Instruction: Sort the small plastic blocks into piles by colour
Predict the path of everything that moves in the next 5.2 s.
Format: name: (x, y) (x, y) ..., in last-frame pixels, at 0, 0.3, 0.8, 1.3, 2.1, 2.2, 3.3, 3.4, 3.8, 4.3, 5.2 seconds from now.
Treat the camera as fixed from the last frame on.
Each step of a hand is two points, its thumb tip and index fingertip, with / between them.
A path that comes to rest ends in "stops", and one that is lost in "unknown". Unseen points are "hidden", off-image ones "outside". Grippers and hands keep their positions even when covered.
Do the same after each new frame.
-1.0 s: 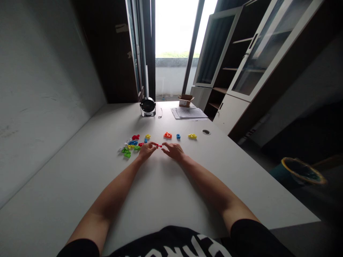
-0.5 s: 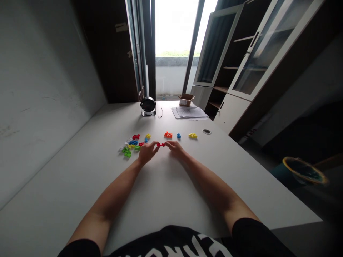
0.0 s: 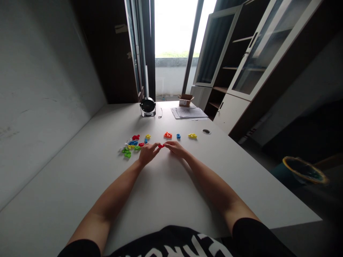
red plastic block: (141, 145) (141, 145) (141, 145) (141, 145) (141, 145) (141, 145) (147, 146) (148, 146) (150, 145) (152, 145) (158, 146)
left hand: (161, 148)/(160, 146) (161, 148)/(160, 146) (158, 147)/(158, 146) (159, 148)/(159, 150) (159, 149)/(159, 146) (157, 148)/(158, 145) (147, 146)/(149, 140) (147, 146)/(150, 140) (150, 146)/(152, 140) (153, 148)/(153, 142) (158, 149)/(160, 144)

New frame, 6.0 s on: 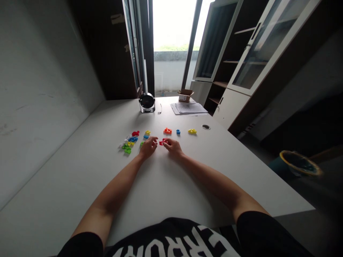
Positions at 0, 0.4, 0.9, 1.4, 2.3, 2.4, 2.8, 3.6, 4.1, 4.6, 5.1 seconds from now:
red plastic block: (161, 143) (165, 145) (163, 148) (162, 150) stops
left hand: (156, 144)/(159, 140) (158, 146)/(160, 147) (159, 147)/(161, 151) (161, 152)/(160, 150) stops
right hand: (164, 143)/(164, 143) (167, 144)/(166, 144) (165, 149)/(165, 147) (164, 150)/(163, 148) stops

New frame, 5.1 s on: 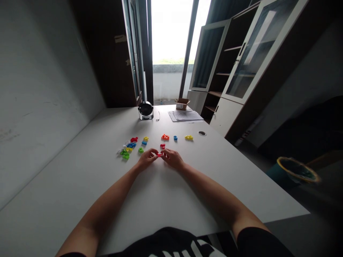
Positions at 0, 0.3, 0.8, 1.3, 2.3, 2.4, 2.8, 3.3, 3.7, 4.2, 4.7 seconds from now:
red plastic block: (159, 155) (159, 156) (159, 156) (159, 155) (159, 155) (160, 155) (167, 147) stops
right hand: (161, 156)/(161, 154) (161, 157)/(162, 156) (162, 157)/(161, 154) (162, 156)/(161, 154) (162, 157)/(161, 156) (162, 158)/(162, 156) (168, 149)/(170, 149) (167, 149)/(171, 150) (169, 150)/(169, 151) stops

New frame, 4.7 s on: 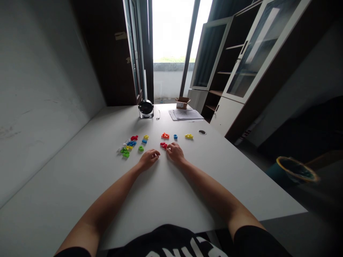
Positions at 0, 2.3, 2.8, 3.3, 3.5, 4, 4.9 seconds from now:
white plastic block: (127, 142) (128, 140) (130, 140) (134, 142) (134, 141) (161, 147) (162, 151)
left hand: (158, 157)/(160, 157) (129, 144)/(129, 140) (132, 144)/(130, 142) (136, 145)/(134, 143) (135, 143)/(135, 141) (160, 151)/(162, 147) (161, 154)/(164, 151)
right hand: (168, 149)/(167, 149) (165, 153)/(163, 153) (165, 154)/(163, 154) (165, 154)/(164, 154) (165, 155)/(164, 154) (167, 149)/(167, 150) (164, 155)/(164, 154)

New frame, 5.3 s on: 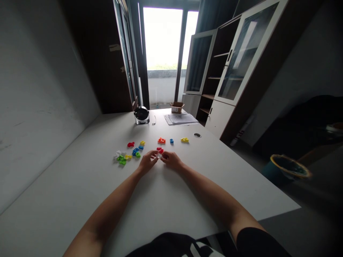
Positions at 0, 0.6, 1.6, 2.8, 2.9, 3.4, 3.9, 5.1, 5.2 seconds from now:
white plastic block: (159, 156) (158, 156) (158, 156) (159, 156) (159, 156) (159, 155) (174, 148) stops
green plastic block: (138, 155) (138, 155) (138, 155) (138, 155) (138, 155) (138, 155) (138, 155) (147, 153) (148, 154)
left hand: (158, 158)/(160, 153) (156, 154)/(158, 155) (158, 158)/(157, 156) (159, 159)/(159, 155) (158, 159)/(159, 155) (157, 159)/(159, 154) (151, 155)/(153, 151) (148, 156)/(149, 152) (149, 156)/(149, 152)
right hand: (161, 159)/(162, 159) (162, 157)/(160, 156) (160, 156)/(160, 155) (161, 155)/(161, 156) (161, 156)/(161, 156) (161, 157)/(160, 156) (175, 147)/(177, 148) (173, 147)/(174, 150) (170, 148)/(171, 151)

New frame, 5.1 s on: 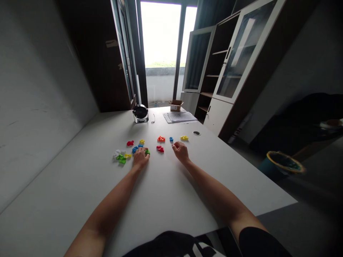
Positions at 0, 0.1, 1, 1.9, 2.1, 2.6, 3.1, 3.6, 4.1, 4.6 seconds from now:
green plastic block: (147, 152) (148, 152) (151, 155) (158, 155) (158, 156) (159, 155) (158, 154) (159, 154) (159, 153) (178, 141)
left hand: (148, 154)/(149, 150) (149, 154)/(149, 151) (150, 157)/(152, 152) (156, 158)/(158, 154) stops
right hand: (173, 145)/(175, 148) (170, 146)/(172, 149) (162, 156)/(164, 159) (161, 156)/(161, 156) (160, 156)/(161, 156) (161, 156)/(162, 156) (161, 155)/(160, 152) (161, 155)/(160, 153) (161, 157)/(161, 155) (176, 145)/(179, 143)

